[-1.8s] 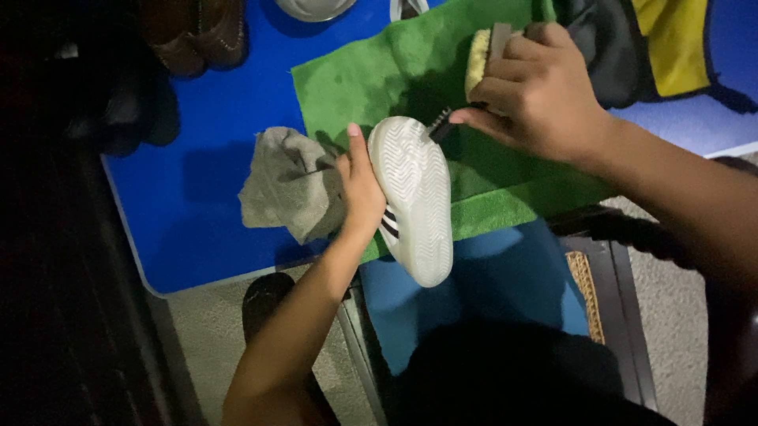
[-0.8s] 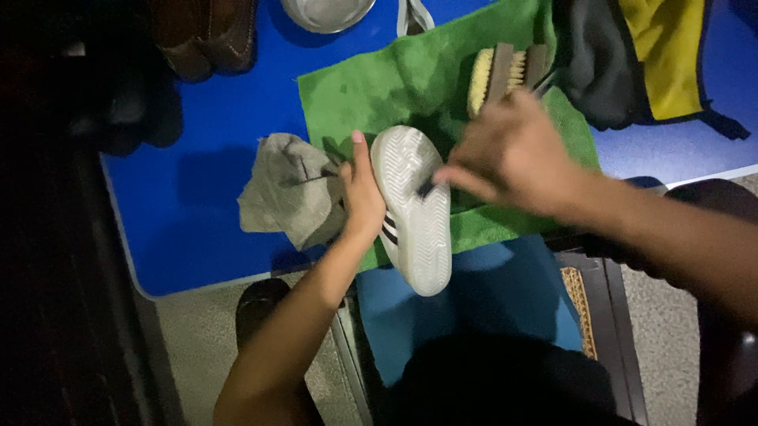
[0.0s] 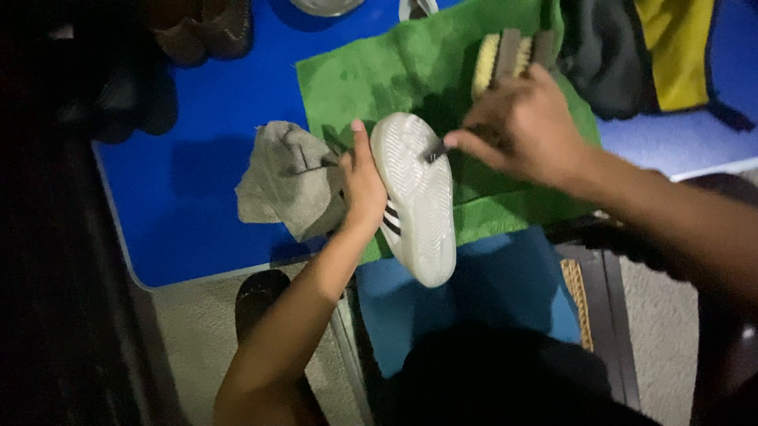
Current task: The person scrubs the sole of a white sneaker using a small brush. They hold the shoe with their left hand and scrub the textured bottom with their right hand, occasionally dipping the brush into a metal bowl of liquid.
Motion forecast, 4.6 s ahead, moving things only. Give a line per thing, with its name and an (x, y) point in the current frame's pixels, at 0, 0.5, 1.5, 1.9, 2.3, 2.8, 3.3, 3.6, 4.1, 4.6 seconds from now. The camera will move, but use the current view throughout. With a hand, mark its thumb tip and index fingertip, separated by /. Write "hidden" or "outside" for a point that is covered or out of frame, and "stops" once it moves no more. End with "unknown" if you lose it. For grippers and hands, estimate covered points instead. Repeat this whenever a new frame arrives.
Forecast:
white sneaker with black stripes: (416, 198) (417, 198) (424, 207) (425, 209) (422, 204) (427, 206) (408, 182) (410, 171) (406, 164) (416, 156)
small black brush: (441, 150) (444, 137) (441, 156) (436, 168) (440, 139) (440, 137) (485, 140) (477, 135) (451, 124) (471, 103)
left hand: (358, 126)/(372, 152) (357, 125)/(374, 152) (372, 128)/(394, 152) (373, 133)/(397, 167) (368, 132)/(374, 179) (367, 140)/(385, 181) (332, 156)/(380, 170) (350, 152)/(380, 149) (357, 138)/(379, 133) (371, 128)/(390, 135)
right hand: (442, 155)/(474, 145) (446, 142)/(465, 136) (449, 149)/(465, 135) (445, 164)/(463, 155) (453, 144)/(470, 139) (461, 131)/(479, 142) (504, 91)/(526, 146) (487, 92)/(519, 134) (460, 73)/(502, 119) (473, 57)/(512, 102)

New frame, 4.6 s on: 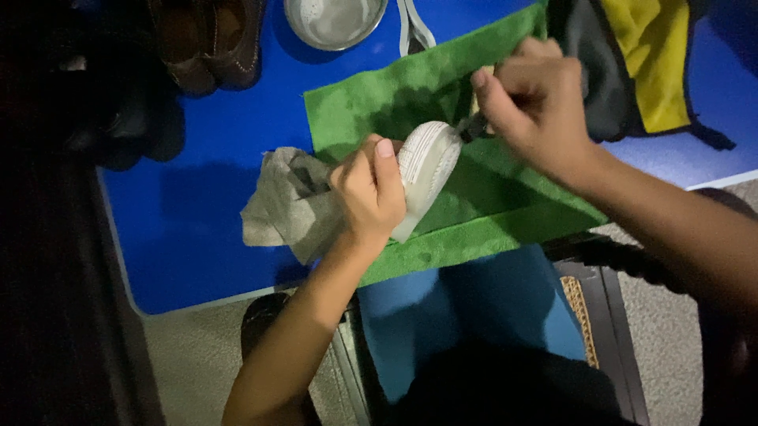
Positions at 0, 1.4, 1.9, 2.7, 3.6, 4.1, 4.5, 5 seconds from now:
white sneaker with black stripes: (424, 175) (428, 163) (426, 159) (429, 173) (424, 179) (420, 189) (425, 191) (437, 184)
small black brush: (475, 124) (443, 170) (429, 211) (465, 123) (469, 132) (467, 146) (468, 152) (477, 141)
left hand: (381, 149)/(398, 155) (403, 119)/(401, 141) (392, 113)/(393, 139) (386, 136)/(388, 167) (378, 150)/(394, 159) (368, 147)/(394, 176) (352, 160)/(396, 181) (427, 218)/(431, 125)
right hand: (476, 83)/(513, 123) (445, 130)/(497, 155) (430, 173)/(470, 191) (479, 75)/(506, 122) (468, 93)/(509, 131) (468, 108)/(496, 155) (476, 101)/(506, 151) (495, 105)/(509, 152)

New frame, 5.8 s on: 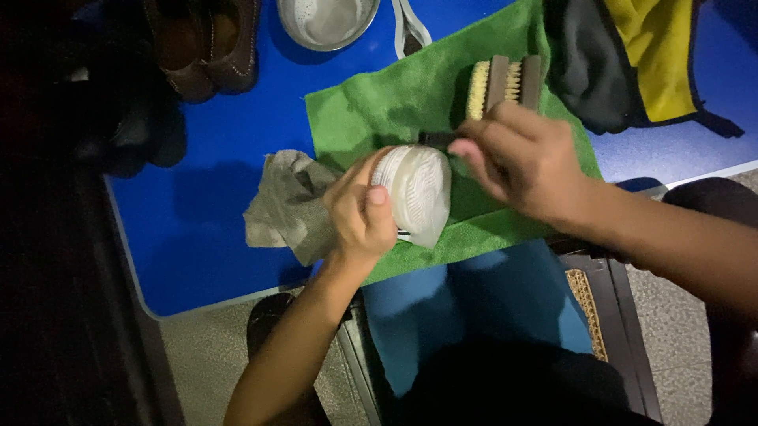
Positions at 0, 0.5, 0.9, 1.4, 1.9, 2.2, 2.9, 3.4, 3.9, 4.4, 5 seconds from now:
white sneaker with black stripes: (413, 194) (409, 191) (406, 187) (403, 181) (404, 178) (405, 179) (408, 180) (408, 173) (398, 184) (400, 220) (412, 220)
small black brush: (443, 138) (435, 146) (420, 167) (411, 166) (417, 147) (422, 129) (413, 148) (418, 188) (436, 131) (436, 165) (426, 165)
left hand: (376, 189)/(396, 151) (362, 168)/(390, 147) (352, 157)/(383, 142) (353, 147)/(384, 138) (350, 141)/(380, 151) (349, 143)/(377, 150) (350, 145)/(378, 172) (337, 141)/(374, 171) (324, 133)/(362, 168) (349, 125)/(397, 144) (353, 125)/(400, 137)
right hand: (458, 154)/(461, 144) (443, 172)/(449, 166) (437, 163)/(442, 162) (430, 168)/(431, 166) (436, 150)/(440, 151) (433, 151)/(440, 155) (434, 155)/(445, 149) (432, 183)/(446, 179) (448, 137)/(458, 137) (448, 163)/(457, 158) (442, 166)/(448, 161)

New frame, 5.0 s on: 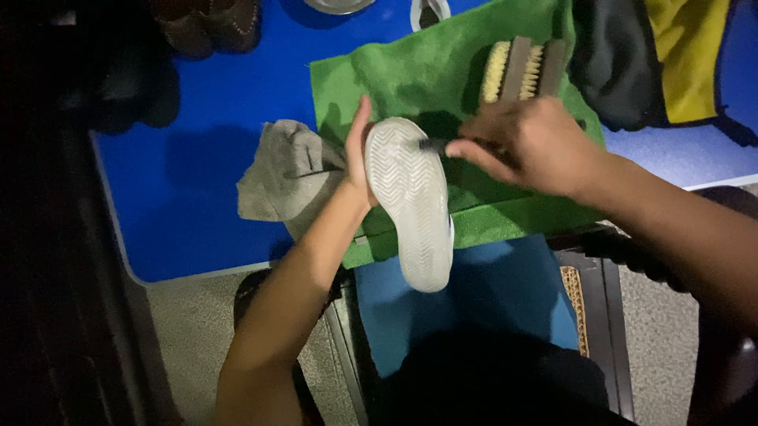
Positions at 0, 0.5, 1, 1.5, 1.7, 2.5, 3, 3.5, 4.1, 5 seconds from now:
white sneaker with black stripes: (413, 202) (416, 196) (424, 196) (418, 203) (420, 201) (413, 207) (412, 210) (413, 208) (418, 216) (428, 217)
small black brush: (438, 146) (451, 171) (470, 153) (455, 219) (463, 174) (457, 180) (458, 195) (447, 145) (458, 171) (435, 145)
left hand: (362, 95)/(409, 114) (346, 97)/(407, 119) (353, 100)/(411, 121) (387, 90)/(426, 146) (389, 87)/(425, 144) (399, 92)/(429, 151) (398, 91)/(441, 144) (389, 91)/(433, 144) (396, 95)/(450, 148) (396, 100)/(452, 145)
right hand: (455, 148)/(461, 144) (467, 179)/(476, 171) (458, 132)/(505, 129) (431, 181)/(474, 175) (441, 151)/(490, 151) (438, 142)/(485, 148) (436, 150)/(480, 154) (437, 109)/(480, 122) (440, 129)/(481, 135) (448, 106)/(477, 131)

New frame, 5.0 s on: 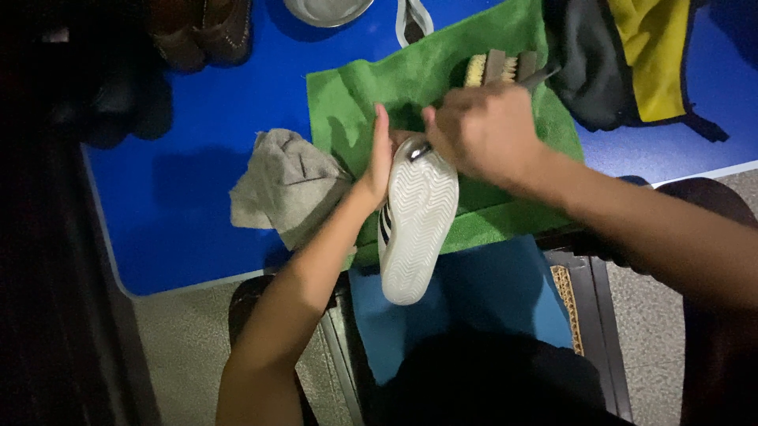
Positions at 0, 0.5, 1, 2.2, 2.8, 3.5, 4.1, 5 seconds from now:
white sneaker with black stripes: (418, 220) (426, 220) (431, 221) (424, 224) (421, 216) (426, 218) (431, 228) (427, 217)
small black brush: (423, 149) (436, 136) (430, 146) (416, 199) (425, 191) (446, 121) (463, 56) outside
left hand: (385, 108)/(439, 150) (411, 113)/(441, 146) (415, 130)/(429, 144) (420, 125)/(423, 144) (417, 124)/(430, 141) (403, 130)/(412, 141) (400, 130)/(416, 146) (364, 122)/(381, 135)
right hand: (434, 112)/(462, 135) (449, 106)/(467, 125) (448, 121)/(463, 136) (431, 159)/(447, 172) (433, 151)/(454, 163) (463, 114)/(470, 117) (480, 33)/(484, 62) outside

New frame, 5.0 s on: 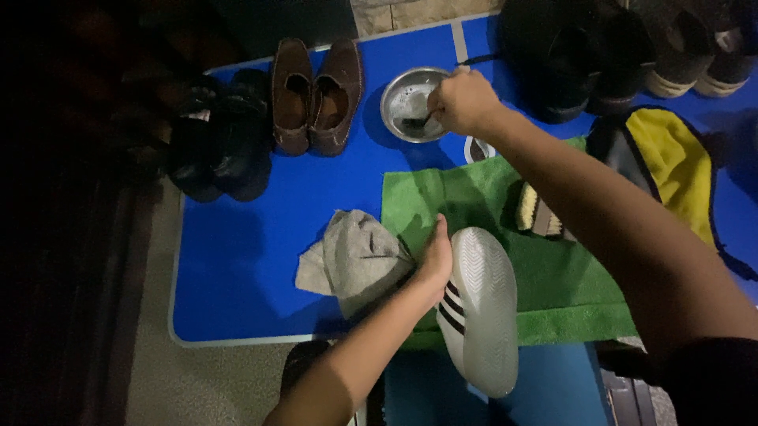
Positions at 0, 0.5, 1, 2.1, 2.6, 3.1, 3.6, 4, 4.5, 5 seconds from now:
white sneaker with black stripes: (480, 308) (481, 313) (484, 310) (479, 278) (507, 277) (513, 269) (514, 264) (520, 258) (518, 259) (521, 264)
small black brush: (424, 120) (442, 53) hidden (512, 265) (534, 243) (550, 260) (552, 244) (547, 279) (543, 269) (553, 254)
left hand: (436, 216)/(441, 228) (451, 217)/(475, 242) (458, 217)/(474, 250) (454, 248)/(475, 242) (497, 255)/(506, 236) (501, 247)/(503, 229) (502, 241)/(506, 228) (512, 232)/(511, 233) (507, 231)/(508, 235) (512, 234)/(513, 230)
right hand: (442, 110)/(434, 113) (458, 76)/(457, 71) unknown

